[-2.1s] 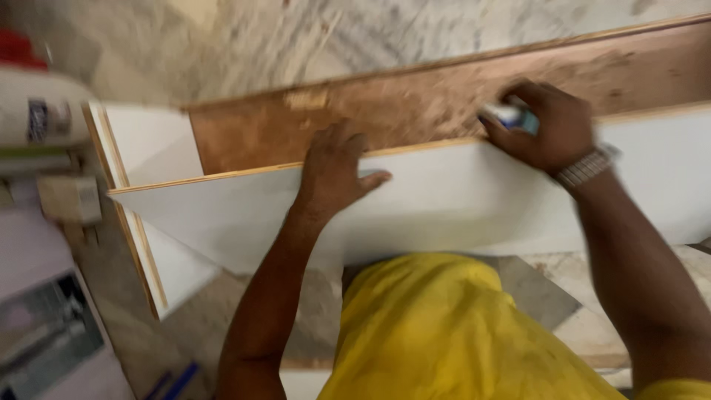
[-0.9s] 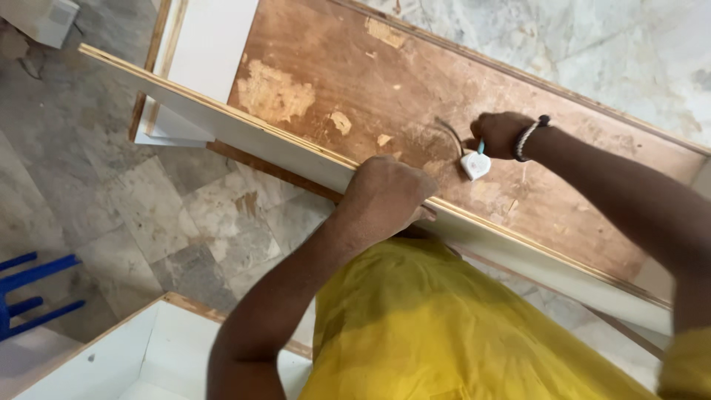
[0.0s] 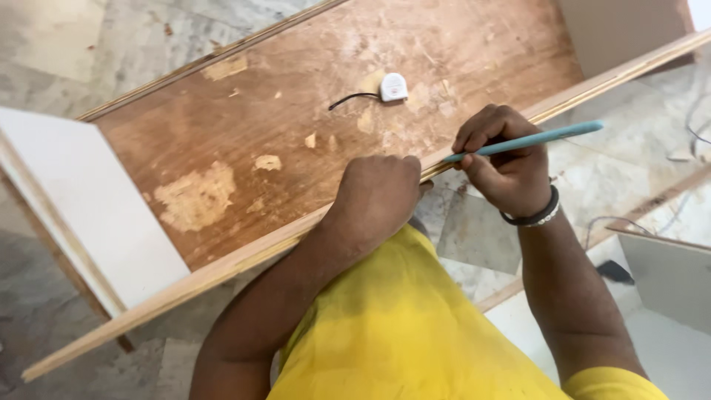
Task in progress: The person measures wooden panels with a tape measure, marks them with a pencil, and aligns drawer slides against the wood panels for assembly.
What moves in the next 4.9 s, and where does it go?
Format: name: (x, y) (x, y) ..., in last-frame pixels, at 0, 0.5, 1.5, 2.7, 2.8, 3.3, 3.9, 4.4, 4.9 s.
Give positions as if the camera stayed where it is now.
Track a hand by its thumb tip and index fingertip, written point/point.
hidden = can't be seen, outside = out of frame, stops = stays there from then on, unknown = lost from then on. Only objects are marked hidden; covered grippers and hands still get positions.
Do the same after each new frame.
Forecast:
white laminated plywood panel: (378, 191) (396, 179) (389, 172) (394, 164) (394, 164) (401, 168) (417, 167) (444, 160) (484, 157)
light blue pencil: (524, 141) (525, 154) (515, 151) (528, 164) (533, 165) (555, 161) (603, 152) (658, 138) outside
left hand: (425, 192)/(403, 187) (414, 180)/(408, 179) (414, 176)/(404, 172) (433, 176)/(414, 166) (433, 178)/(414, 168) (438, 172)/(418, 162) (452, 180)/(426, 167) (467, 180)/(444, 164) (497, 172)/(471, 155)
right hand: (464, 154)/(476, 149) (462, 157)/(476, 155) (451, 151)/(468, 150) (467, 152)/(485, 153) (471, 153)/(488, 153) (491, 148)/(509, 149) (538, 136)/(553, 142) (592, 123)/(607, 129) (656, 100)/(669, 105)

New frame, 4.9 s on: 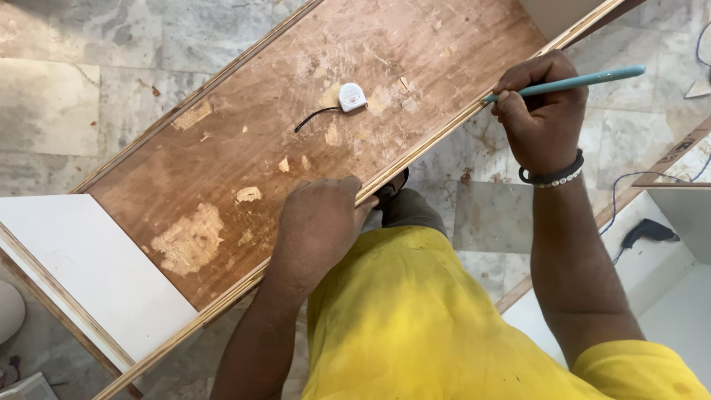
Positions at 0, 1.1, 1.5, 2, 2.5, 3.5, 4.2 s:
white laminated plywood panel: (361, 197) (449, 149) (451, 147) (449, 149) (434, 194) (348, 192) (385, 138)
blue and white tape measure: (352, 98) (352, 98) (352, 98) (352, 98) (352, 98) hidden outside
light blue pencil: (567, 84) (601, 78) (635, 53) (682, 5) (526, 42) hidden hidden
left hand: (377, 207)/(350, 198) (494, 132)/(466, 118) (490, 137)/(467, 125) (476, 145)/(455, 129) (478, 195)/(470, 182) (448, 101)/(426, 94) (342, 72)/(301, 57)
right hand: (506, 91)/(518, 93) (530, 99)/(547, 94) (560, 72)/(577, 71) (598, 31)/(609, 36) (506, 44)/(481, 44) (376, 41)/outside outside

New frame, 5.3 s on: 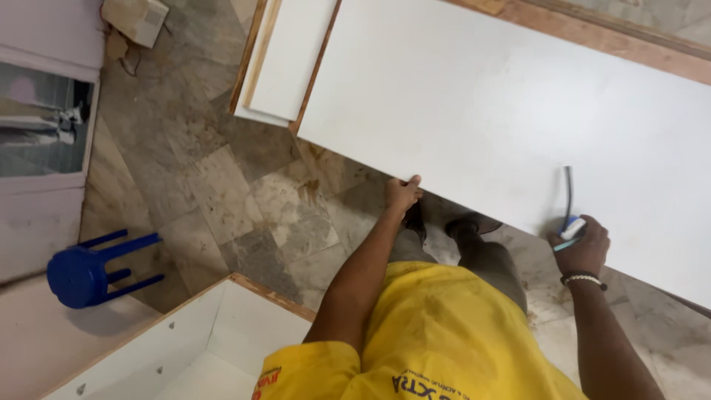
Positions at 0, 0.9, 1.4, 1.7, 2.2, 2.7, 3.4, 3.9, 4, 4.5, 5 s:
white laminated plywood panel: (533, 139) (574, 159) (576, 160) (598, 173) (602, 172) (553, 166) (557, 157) (623, 181) (604, 191) (525, 155) (546, 175)
blue and white tape measure: (572, 228) (514, 225) (515, 230) (531, 220) (471, 186) (415, 173) (432, 177) (586, 252) (569, 251) (544, 268) (522, 262)
light blue pencil: (565, 244) (505, 245) (675, 329) (694, 328) (688, 326) (655, 318) (646, 308) (572, 219) (569, 226) (552, 246) (528, 244)
left hand: (417, 175)/(415, 186) (504, 212)/(502, 214) (526, 215)/(516, 228) (548, 212)/(526, 219) (485, 186)/(467, 192) (423, 159)/(417, 171) (445, 173)/(429, 178) (588, 240)/(593, 235) (565, 231)/(576, 227) (536, 236)/(544, 232) (519, 234)/(520, 231)
right hand: (550, 236)/(582, 218) (491, 233)/(521, 210) (674, 316)/(644, 317) (693, 312)/(662, 316) (678, 309)/(650, 319) (648, 296)/(630, 304) (638, 288)/(622, 291) (585, 239)/(585, 220) (578, 246)/(574, 234) outside outside

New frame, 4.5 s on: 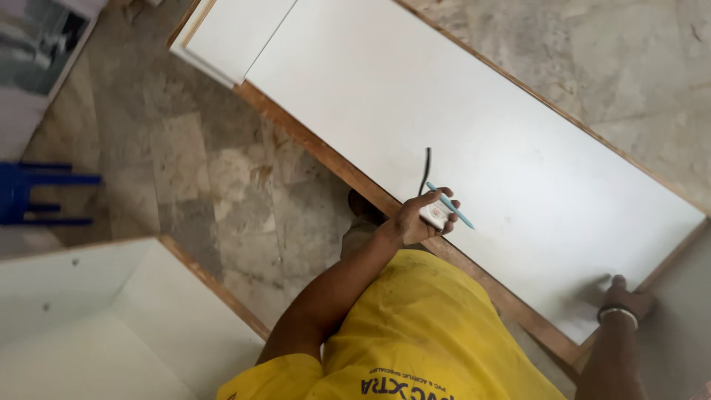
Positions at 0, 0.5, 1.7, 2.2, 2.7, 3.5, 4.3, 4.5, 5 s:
white laminated plywood panel: (467, 156) (478, 173) (447, 139) (424, 93) (430, 89) (469, 134) (463, 136) (463, 140) (492, 144)
blue and white tape measure: (434, 214) (421, 213) (451, 178) (510, 142) (508, 146) (594, 342) outside outside hidden
light blue pencil: (450, 206) (435, 205) (452, 167) (515, 141) (514, 146) (559, 338) outside hidden hidden
left hand: (438, 193)/(447, 194) (428, 193)/(432, 195) (444, 162)/(446, 168) (384, 93)/(369, 53) (379, 102)/(367, 61) (381, 165)/(364, 154) (414, 174)/(406, 188) (420, 174)/(407, 193) (400, 169)/(403, 192)
right hand: (622, 271)/(638, 283) (643, 277)/(655, 302) (436, 185)/(447, 168) (506, 135)/(520, 132) (502, 142)/(517, 137) (610, 345)/(593, 338) outside outside (673, 385)/(691, 390)

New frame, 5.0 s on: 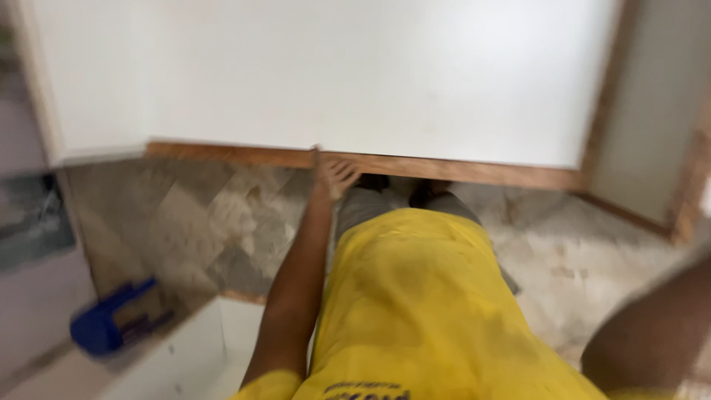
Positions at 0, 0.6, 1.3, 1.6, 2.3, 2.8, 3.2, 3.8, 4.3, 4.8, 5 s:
white laminated plywood panel: (372, 61) (343, 69) (330, 74) (341, 79) (344, 87) stops
left hand: (314, 146)/(337, 159) (314, 125)/(321, 142) (298, 134)/(317, 142) (318, 142)/(329, 147) (329, 150)/(340, 153) (333, 149)/(343, 157) (332, 152)/(342, 159) stops
right hand: (654, 153)/(674, 145) (512, 129)/(560, 118) (531, 107)/(562, 117) (551, 107)/(566, 129) (530, 136)/(519, 136) (530, 137)/(517, 135) (531, 141)/(518, 142) stops

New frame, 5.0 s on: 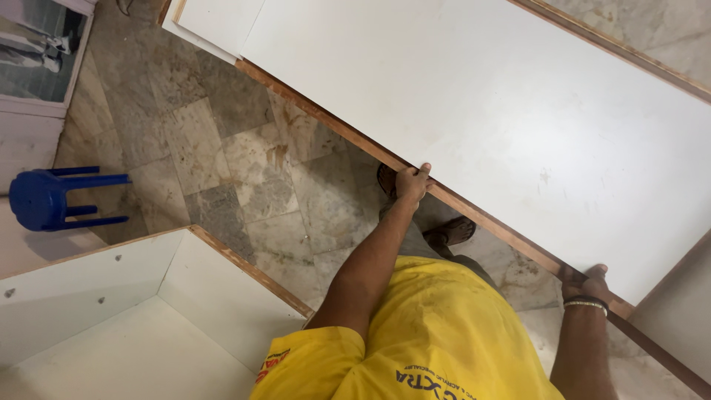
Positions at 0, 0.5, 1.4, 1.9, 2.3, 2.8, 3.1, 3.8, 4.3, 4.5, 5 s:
right hand: (610, 263)/(593, 257) (611, 260)/(597, 253) (607, 263)/(595, 256) (608, 262)/(591, 254) (603, 264)/(588, 259) (599, 267)/(585, 264) (597, 266)/(585, 262) stops

